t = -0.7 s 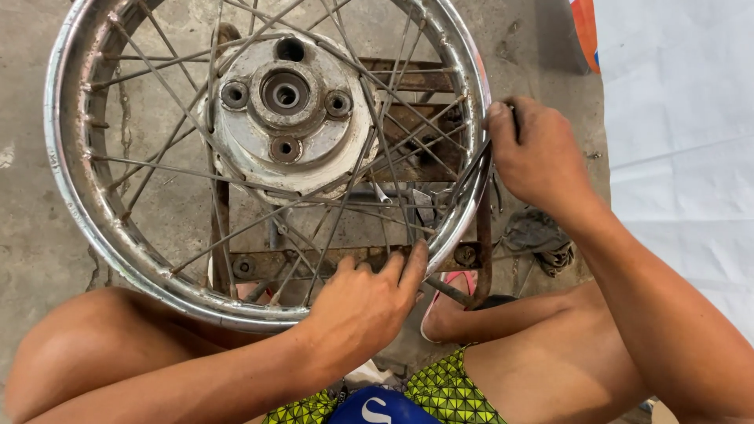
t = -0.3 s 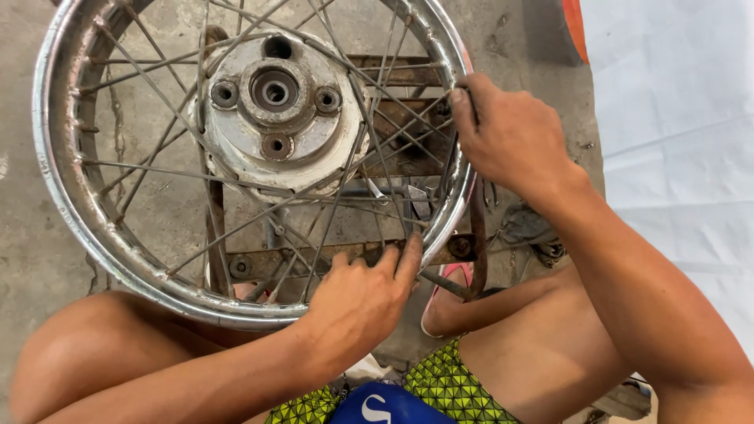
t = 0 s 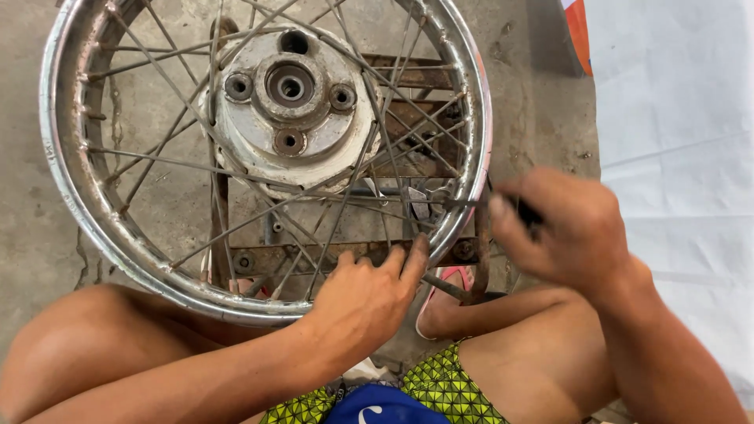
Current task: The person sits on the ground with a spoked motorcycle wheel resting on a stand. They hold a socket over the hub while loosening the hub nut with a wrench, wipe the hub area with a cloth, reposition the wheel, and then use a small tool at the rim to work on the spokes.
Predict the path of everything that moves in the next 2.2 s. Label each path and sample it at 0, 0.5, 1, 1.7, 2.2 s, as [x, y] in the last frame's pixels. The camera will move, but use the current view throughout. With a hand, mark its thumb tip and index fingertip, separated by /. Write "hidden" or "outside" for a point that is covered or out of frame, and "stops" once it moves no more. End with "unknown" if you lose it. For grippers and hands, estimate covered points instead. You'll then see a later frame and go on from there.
small metal spoke wrench: [485, 203] [541, 226] [476, 192] [461, 187] [457, 211]
left hand: [397, 283]/[414, 229] [397, 289]/[418, 238] [366, 305]/[381, 255] [379, 302]/[383, 269] [402, 307]/[380, 282]
right hand: [499, 201]/[505, 200] [575, 209]/[578, 211] [492, 161]/[508, 167] [468, 145]/[475, 148] [470, 191]/[467, 199]

